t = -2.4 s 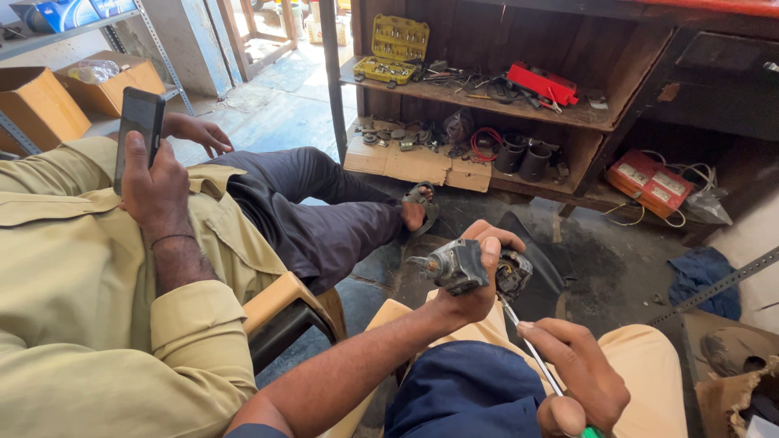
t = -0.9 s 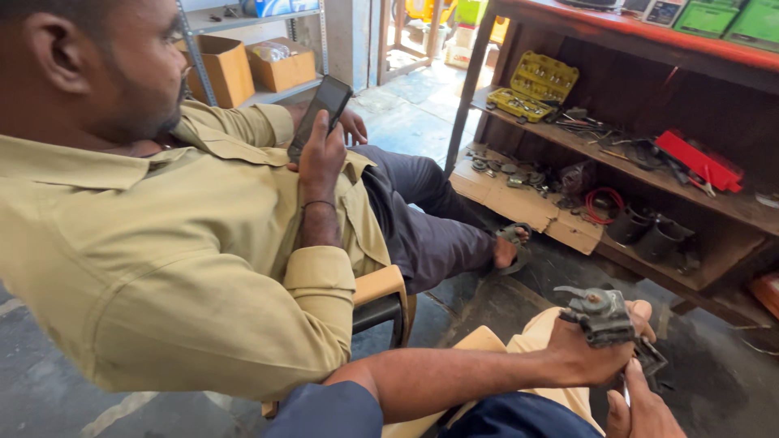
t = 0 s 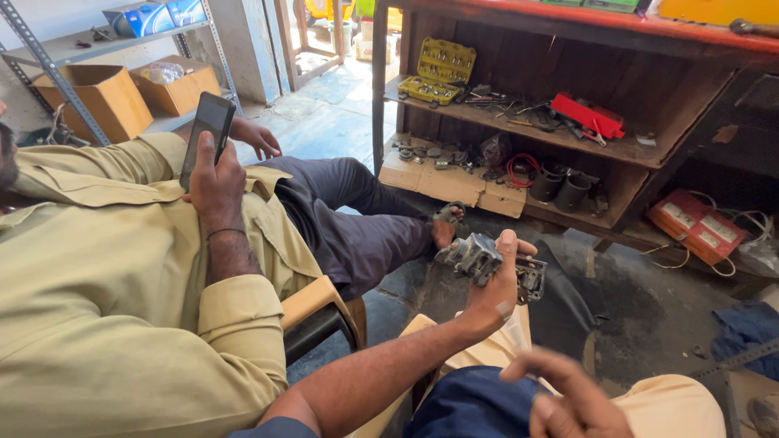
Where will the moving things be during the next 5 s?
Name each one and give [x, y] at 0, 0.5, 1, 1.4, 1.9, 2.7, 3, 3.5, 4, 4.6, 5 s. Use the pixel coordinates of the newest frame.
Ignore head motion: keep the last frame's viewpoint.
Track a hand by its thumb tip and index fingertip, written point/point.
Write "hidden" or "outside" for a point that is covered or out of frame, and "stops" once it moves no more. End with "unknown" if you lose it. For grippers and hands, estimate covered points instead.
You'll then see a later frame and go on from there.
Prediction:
grey metal motor assembly: [493, 265] [479, 252] [480, 253] [476, 250] [490, 256] [488, 260] [493, 265] [493, 268] [482, 261] [494, 274] [494, 265]
green-handled screwdriver: [531, 345] [517, 348] [553, 328] [547, 320] [567, 330] [567, 331] [574, 340] [596, 363] [579, 349] stops
left hand: [508, 235]/[530, 255] [501, 233]/[514, 236] [504, 228]/[508, 228] [501, 227]/[505, 225] [520, 236]/[516, 234] [520, 239]/[524, 240] [524, 247]/[528, 256] [528, 258]/[533, 277] [508, 243]/[519, 253] [530, 260]/[524, 251] [534, 256]/[537, 258]
right hand: [546, 399]/[536, 350] [522, 395]/[508, 357] [548, 375]/[558, 331] [554, 375]/[562, 327] [579, 394]/[585, 350] [585, 400]/[587, 352] [609, 411]/[597, 360] [620, 418]/[606, 368] [603, 405]/[601, 358] [581, 390]/[585, 351] [586, 383]/[588, 353]

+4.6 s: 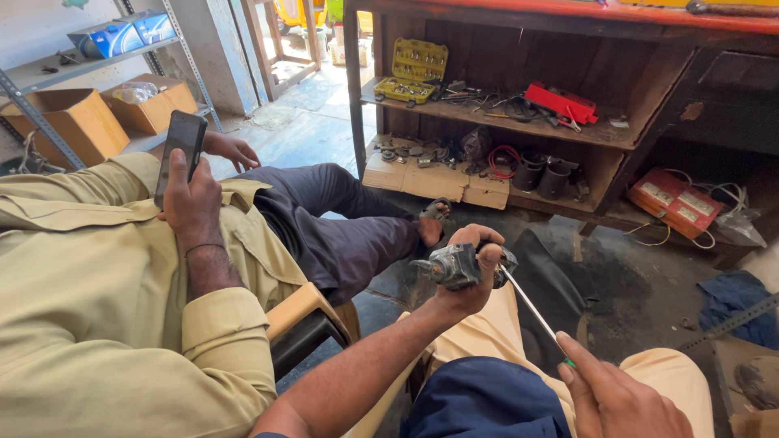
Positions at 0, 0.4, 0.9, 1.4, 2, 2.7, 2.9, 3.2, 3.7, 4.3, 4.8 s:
grey metal motor assembly: [467, 265] [468, 257] [459, 253] [445, 257] [456, 265] [460, 267] [464, 262] [460, 261] [461, 266] stops
green-handled screwdriver: [550, 333] [555, 332] [539, 329] [533, 316] [544, 338] [550, 334] [552, 336] [552, 332] stops
left hand: [499, 248]/[495, 241] [506, 245]/[510, 246] [494, 239]/[497, 259] [471, 228]/[489, 247] [479, 226]/[500, 258] [484, 226]/[503, 263] [486, 224]/[503, 272] [478, 220]/[501, 269] [483, 225]/[502, 269] [473, 224]/[501, 263] [471, 222]/[496, 264]
right hand: [560, 370]/[562, 332] [566, 363]/[566, 334] [544, 353]/[550, 330] [545, 351]/[546, 319] [552, 369]/[557, 342] [551, 363]/[551, 324] [551, 362]/[553, 327] [555, 362]/[559, 326] [556, 366]/[556, 329] [561, 367]/[559, 332] [557, 362]/[554, 324]

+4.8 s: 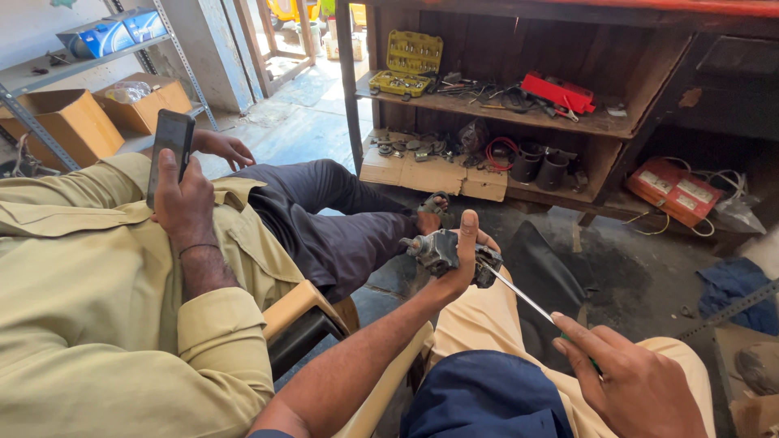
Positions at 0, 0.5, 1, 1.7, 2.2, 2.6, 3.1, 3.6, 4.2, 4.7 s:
grey metal motor assembly: [454, 255] [452, 252] [454, 251] [457, 254] [453, 251] [482, 267] [515, 310] [523, 315] [527, 322] [526, 313]
green-handled screwdriver: [549, 318] [552, 314] [555, 313] [564, 315] [560, 319] [630, 277] [608, 281] [621, 280] [632, 284] [619, 279]
left hand: [469, 212]/[495, 254] [465, 210]/[492, 255] [463, 209]/[492, 252] [473, 214]/[487, 239] [454, 208]/[492, 237] [480, 213]/[532, 247] [548, 249]/[566, 265] [559, 262]/[568, 265] [564, 266]/[568, 263] [548, 253]/[573, 280]
right hand: [558, 350]/[554, 312] [562, 348]/[559, 311] [564, 344]/[561, 309] [584, 360]/[581, 325] [579, 357]/[579, 322] [575, 328]/[607, 303] [535, 370]/[575, 301] [562, 380]/[581, 306] [562, 381]/[588, 308] [551, 384]/[584, 310]

